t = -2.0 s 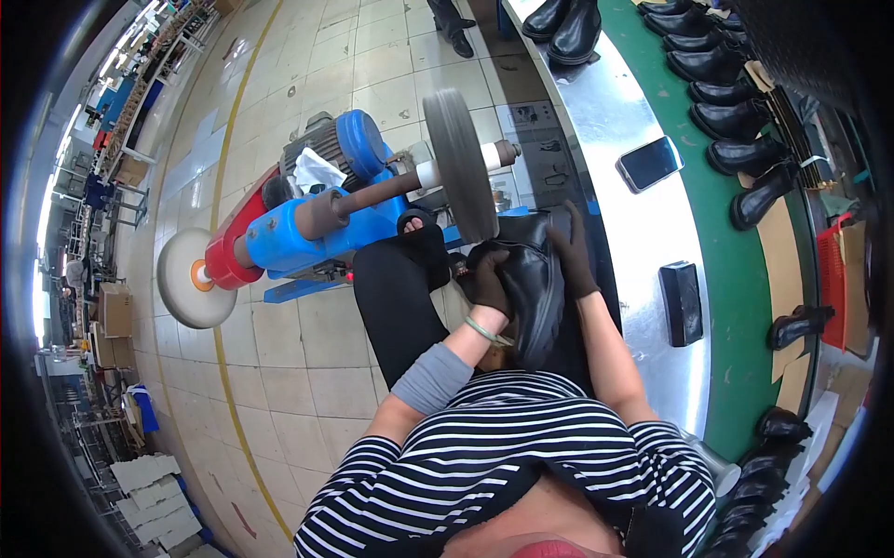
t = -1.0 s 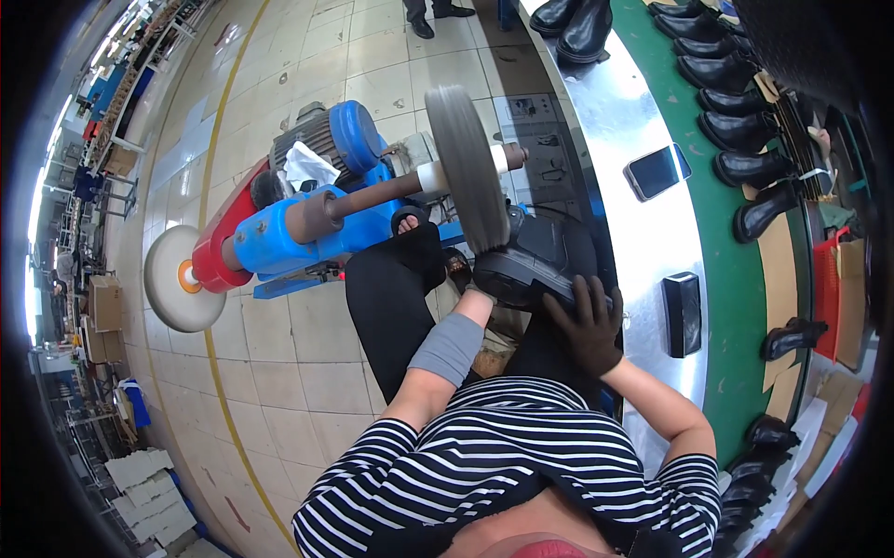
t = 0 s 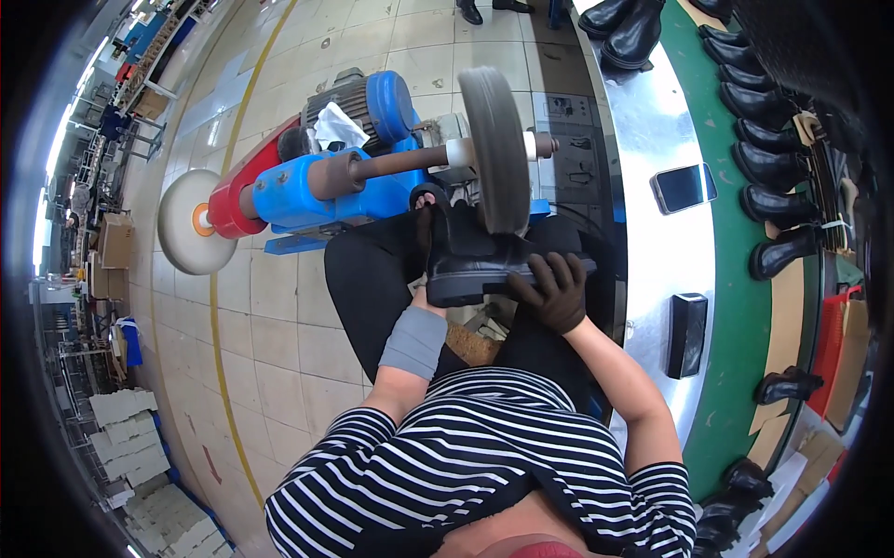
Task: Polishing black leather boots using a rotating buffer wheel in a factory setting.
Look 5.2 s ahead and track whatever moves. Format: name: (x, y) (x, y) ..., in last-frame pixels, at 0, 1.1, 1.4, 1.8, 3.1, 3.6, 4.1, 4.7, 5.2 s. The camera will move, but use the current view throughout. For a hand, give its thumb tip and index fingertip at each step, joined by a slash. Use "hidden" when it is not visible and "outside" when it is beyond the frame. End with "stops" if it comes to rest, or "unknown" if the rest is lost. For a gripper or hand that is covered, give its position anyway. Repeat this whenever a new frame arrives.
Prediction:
black leather ankle boot: (486, 261) (517, 289) (524, 313) (524, 312) (523, 305) (526, 319) (525, 316) (522, 306) (521, 302)
left hand: (472, 236)/(467, 216) (464, 226)/(477, 216) (475, 277)/(497, 254) (471, 280)/(488, 254) (466, 278)/(482, 255) (465, 306)/(475, 290) (462, 294)/(462, 282) (465, 272)/(476, 255) (472, 270)/(482, 251)
right hand: (519, 285)/(512, 276) (539, 317)/(533, 308) (534, 348)/(528, 343) (533, 342)/(526, 343) (554, 344)/(555, 293) (561, 350)/(554, 331) (553, 354)/(541, 337) (544, 343)/(533, 287) (547, 348)/(539, 298)

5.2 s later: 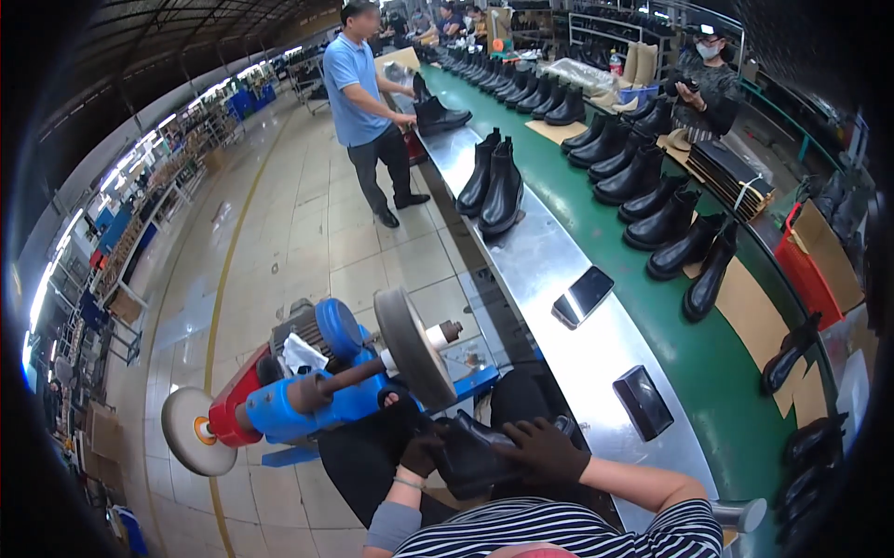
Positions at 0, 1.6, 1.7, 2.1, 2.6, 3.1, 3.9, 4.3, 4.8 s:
black leather ankle boot: (482, 453) (531, 237) (529, 233) (540, 228) stops
left hand: (439, 444)/(442, 427) (490, 446)/(490, 432) (489, 446)/(490, 432) (474, 447)/(478, 438) (461, 453)/(463, 447) (447, 457)/(449, 454) (443, 459)/(445, 460) (445, 458)/(447, 461) (449, 465)/(453, 464)
right hand: (521, 479)/(493, 444) (535, 265)/(519, 261) (534, 258)/(521, 255) (608, 262)/(597, 255) (769, 349)/(761, 349) (768, 338)/(759, 348) (730, 311)/(715, 315) (707, 306)/(716, 320) (685, 300)/(710, 324)

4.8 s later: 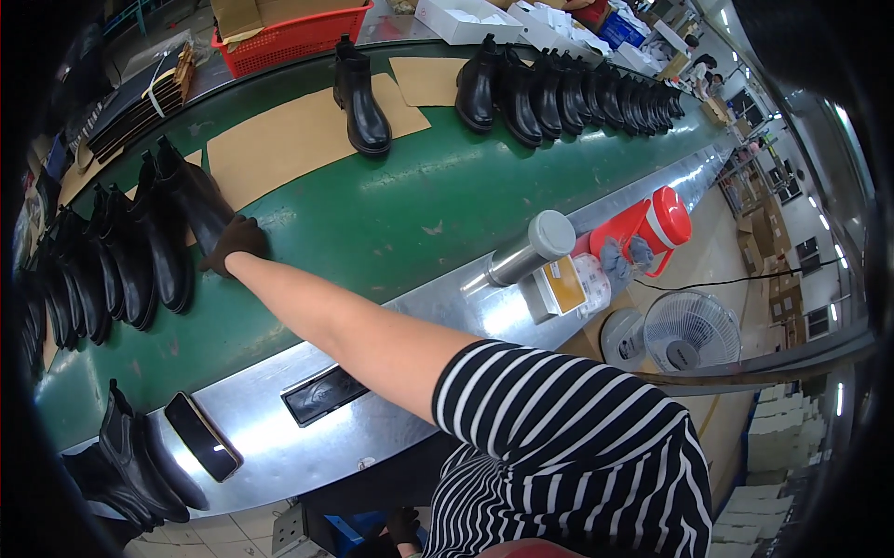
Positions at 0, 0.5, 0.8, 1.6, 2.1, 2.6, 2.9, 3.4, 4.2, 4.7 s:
black leather ankle boot: (200, 206) (206, 192) (211, 188) (214, 184) (227, 182) (210, 209) (168, 377) (149, 444) (122, 454) (126, 492)
left hand: (411, 510)/(408, 503) (402, 506)/(401, 500) (398, 504)/(396, 498) (399, 502)/(396, 495) (395, 495)/(389, 490) (402, 491)/(398, 491) (404, 489)/(398, 490) (405, 486)/(398, 486) stops
right hand: (207, 267)/(248, 224) (214, 252)/(252, 216) (216, 246)/(245, 224) (223, 237)/(243, 227) (240, 218)/(243, 219) (227, 254)/(225, 261) (226, 447)/(210, 416) (199, 501)/(181, 443) (159, 504)/(139, 442) (154, 534)/(121, 495)

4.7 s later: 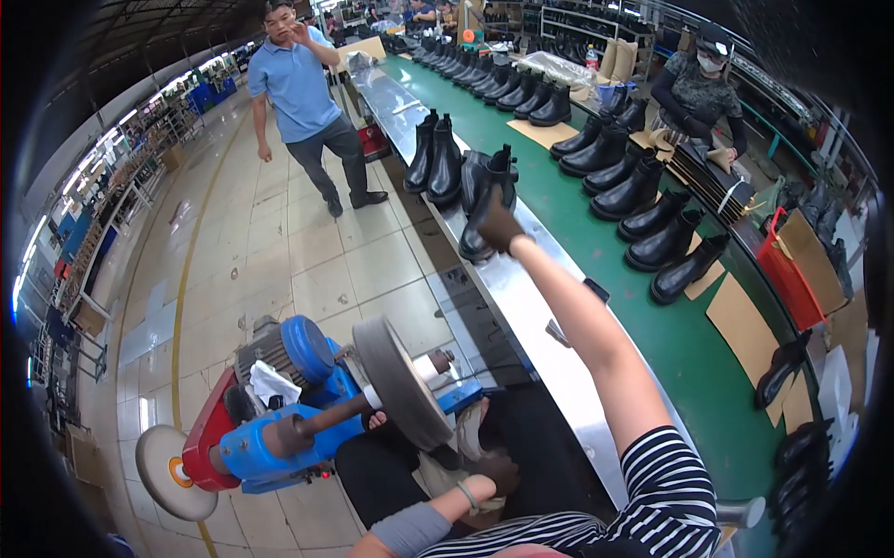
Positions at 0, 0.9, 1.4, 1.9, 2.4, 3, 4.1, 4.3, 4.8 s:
black polishing wax block: (643, 411) (636, 403) (661, 365) (461, 432) (443, 437) stops
left hand: (517, 479)/(509, 474) (512, 478)/(503, 471) (517, 469)/(511, 458) (474, 430)/(475, 418) (457, 429)/(453, 422) stops
right hand: (468, 229)/(496, 206) (626, 421)/(656, 391) (642, 377)/(661, 357) (462, 449)/(467, 413) (443, 449)/(450, 417) stops

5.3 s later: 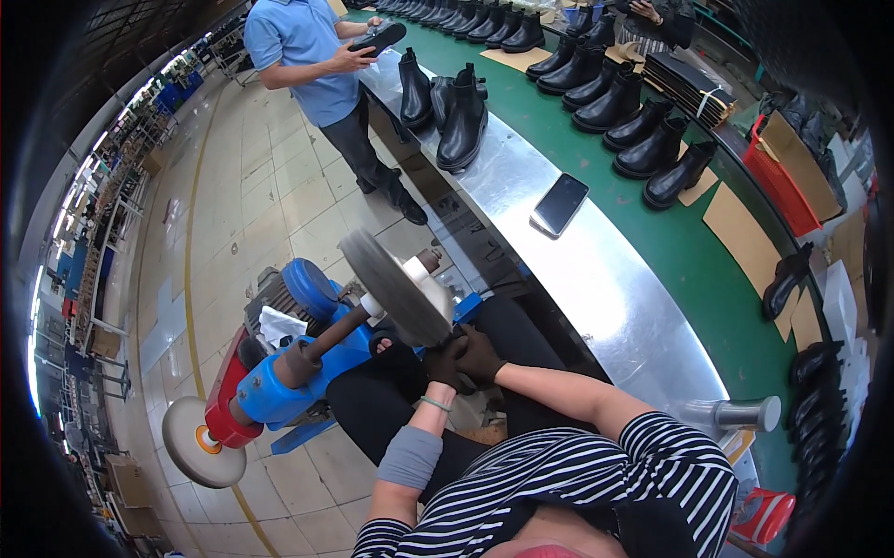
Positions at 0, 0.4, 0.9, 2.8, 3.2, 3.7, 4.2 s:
black leather ankle boot: (679, 176) (679, 176) (679, 176) (687, 180) (707, 183) (596, 286) (465, 358)
black polishing wax block: (453, 339) (493, 327) (665, 337) hidden (663, 342) stops
left hand: (461, 339)/(456, 332) (483, 340)/(488, 329) (497, 343)/(504, 339) (456, 440)/(510, 370) (547, 373)/(563, 337) (483, 312)/(500, 308) (441, 320)/(458, 317)
right hand: (448, 359)/(453, 331) (488, 350)/(502, 319) (652, 331)/(675, 311) (652, 192)/(662, 191) (710, 202)/(710, 203) (627, 246)/(622, 234) (462, 292)/(444, 292)

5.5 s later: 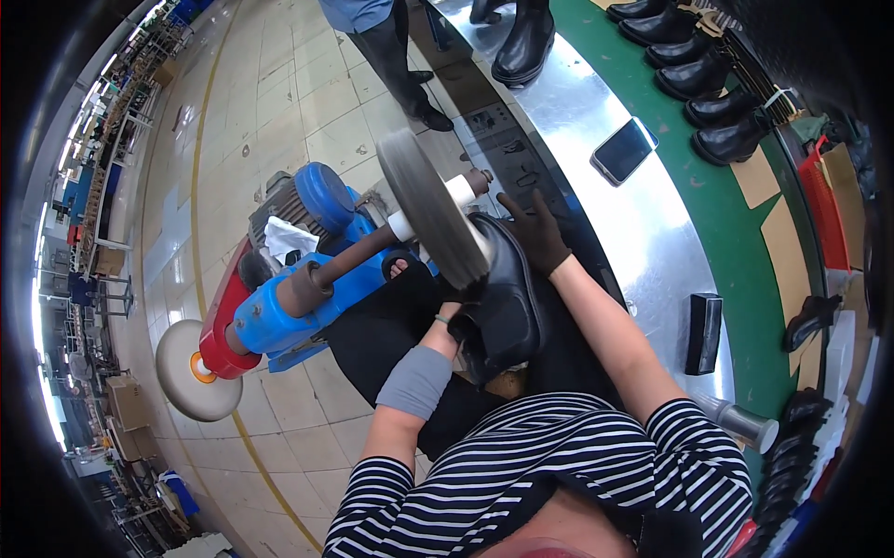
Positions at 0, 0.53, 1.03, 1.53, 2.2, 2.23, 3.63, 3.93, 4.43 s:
black leather ankle boot: (500, 300) (500, 329) (530, 290) (519, 336) (512, 336) (511, 339) (486, 307) (483, 318) (523, 305)
left hand: (462, 260)/(481, 256) (464, 273)/(485, 269) (450, 251)/(472, 241) (448, 262)/(473, 252) (480, 326)/(506, 321) (486, 329)/(509, 325) (449, 287)/(457, 274) (457, 312)/(468, 299) (488, 292)/(501, 282)
right hand: (542, 192)/(490, 196) (500, 286)/(494, 248) (542, 301)/(518, 296) (547, 380)/(520, 315) (569, 313)/(572, 276) (553, 314)/(556, 282) (477, 233)/(469, 227) (479, 257)/(469, 234) (519, 262)/(535, 219)

